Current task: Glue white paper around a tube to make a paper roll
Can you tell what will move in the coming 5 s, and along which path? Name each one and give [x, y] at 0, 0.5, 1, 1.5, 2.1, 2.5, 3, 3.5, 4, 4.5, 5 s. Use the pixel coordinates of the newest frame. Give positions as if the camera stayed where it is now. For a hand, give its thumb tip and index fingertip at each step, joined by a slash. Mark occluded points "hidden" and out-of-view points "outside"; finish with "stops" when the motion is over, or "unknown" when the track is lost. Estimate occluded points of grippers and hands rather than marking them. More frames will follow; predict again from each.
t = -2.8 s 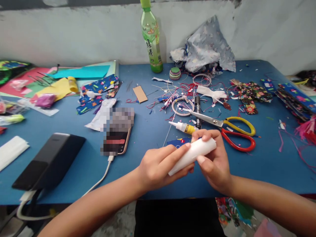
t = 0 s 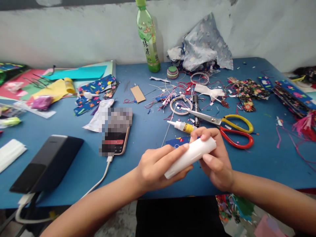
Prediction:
white paper roll: [191, 157] [190, 157] [190, 157] [189, 157] [187, 146] [187, 152] [187, 152] [187, 155] [187, 155] [187, 155] [186, 152]
left hand: [189, 164]/[187, 146] [189, 165]/[187, 147] [188, 164]/[187, 147] [188, 164]/[187, 147] [183, 153]/[183, 134] [184, 159]/[187, 140] [184, 160]/[185, 143] [185, 162]/[185, 145] [185, 162]/[186, 145] [186, 162]/[188, 144] [185, 160]/[188, 141]
right hand: [201, 154]/[204, 143] [199, 153]/[202, 143] [202, 152]/[203, 143] [200, 153]/[202, 143] [200, 145]/[200, 129] [199, 149]/[197, 141] [199, 148]/[199, 145] [197, 150]/[200, 145] [196, 155]/[201, 146] [195, 155]/[201, 147] [193, 151]/[200, 144]

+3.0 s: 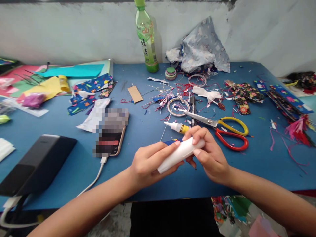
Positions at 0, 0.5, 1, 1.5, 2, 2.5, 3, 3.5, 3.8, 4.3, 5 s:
white paper roll: [182, 154] [182, 157] [182, 157] [182, 157] [181, 154] [181, 154] [182, 154] [182, 157] [183, 156] [175, 159] [174, 158]
left hand: [179, 161]/[181, 144] [180, 164]/[180, 146] [180, 164]/[181, 147] [181, 164]/[183, 146] [180, 162]/[183, 143] [180, 161]/[183, 143] [182, 161]/[183, 143] [182, 164]/[183, 145] [181, 163]/[184, 146] [182, 168]/[180, 153] [180, 163]/[180, 156]
right hand: [194, 150]/[194, 147] [192, 152]/[195, 147] [191, 157]/[195, 149] [190, 157]/[196, 149] [188, 153]/[196, 146] [185, 154]/[196, 145] [184, 156]/[196, 145] [184, 161]/[197, 147] [182, 159]/[198, 147] [187, 156]/[184, 157] [187, 157]/[186, 161]

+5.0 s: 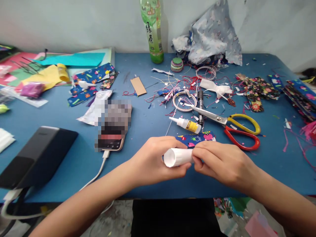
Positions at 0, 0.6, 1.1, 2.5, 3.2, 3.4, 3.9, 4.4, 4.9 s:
white paper roll: [182, 157] [182, 162] [182, 160] [189, 152] [189, 152] [188, 153] [186, 154] [186, 152] [183, 152]
left hand: [188, 163]/[188, 155] [188, 169]/[191, 157] [188, 165]/[192, 152] [182, 156]/[185, 156] [186, 158]/[189, 158] [183, 152]/[185, 154] [183, 144]/[186, 146] [181, 151]/[184, 152] [186, 152]/[188, 148]
right hand: [196, 156]/[195, 161] [198, 156]/[199, 161] [196, 155]/[194, 157] [194, 160]/[191, 141] [192, 159]/[192, 142] [190, 158]/[190, 142] [194, 157]/[191, 139] [189, 161]/[188, 141] [189, 163]/[188, 142]

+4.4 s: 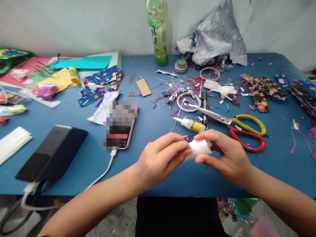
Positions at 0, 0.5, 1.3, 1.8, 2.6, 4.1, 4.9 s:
white paper roll: [191, 151] [188, 151] [187, 151] [187, 148] [186, 153] [188, 160] [189, 151]
left hand: [186, 150]/[189, 151] [191, 151]/[193, 147] [190, 141]/[187, 149] [194, 153]/[195, 140] [185, 142]/[185, 151] [185, 139]/[185, 147] [187, 145]/[189, 142]
right hand: [194, 159]/[193, 141] [194, 162]/[192, 141] [190, 159]/[187, 139] [194, 157]/[193, 138] [191, 157]/[183, 137] [197, 151]/[183, 139] [198, 155]/[190, 130]

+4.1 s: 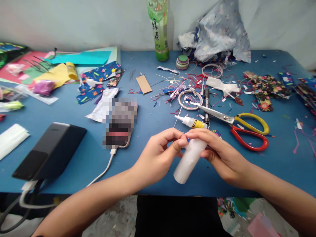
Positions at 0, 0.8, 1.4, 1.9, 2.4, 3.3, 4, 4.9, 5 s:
white paper roll: [190, 160] [192, 151] [193, 150] [192, 152] [191, 154] [189, 156] [188, 159] stops
left hand: [188, 138]/[187, 146] [190, 145]/[192, 141] [195, 154]/[199, 148] [189, 148]/[190, 151] [191, 152]/[194, 151] [190, 147]/[194, 149] [191, 149]/[195, 152] [190, 151]/[195, 155] [189, 151]/[195, 155]
right hand: [200, 150]/[186, 138] [201, 155]/[193, 129] [199, 159]/[192, 131] [194, 161]/[189, 135] [196, 163]/[191, 133] [196, 163]/[193, 133] [195, 162]/[191, 137] [196, 166]/[190, 142] [194, 164]/[189, 139]

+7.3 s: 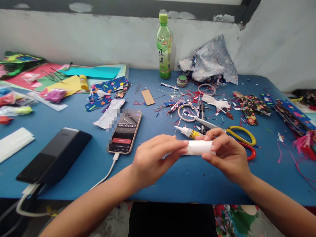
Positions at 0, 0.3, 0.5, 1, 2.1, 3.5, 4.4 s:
white paper roll: [190, 148] [187, 148] [188, 150] [188, 151] [199, 129] [199, 137] [197, 137]
left hand: [184, 151]/[189, 148] [184, 155]/[189, 154] [182, 149]/[186, 154] [171, 136]/[173, 142] [220, 187]/[213, 176] [250, 201]/[237, 197] [239, 205]/[241, 216]
right hand: [203, 155]/[212, 153] [199, 157]/[207, 151] [199, 159]/[206, 151] [202, 155]/[208, 150] [213, 130]/[216, 125] [210, 137]/[211, 129] [208, 136]/[211, 129]

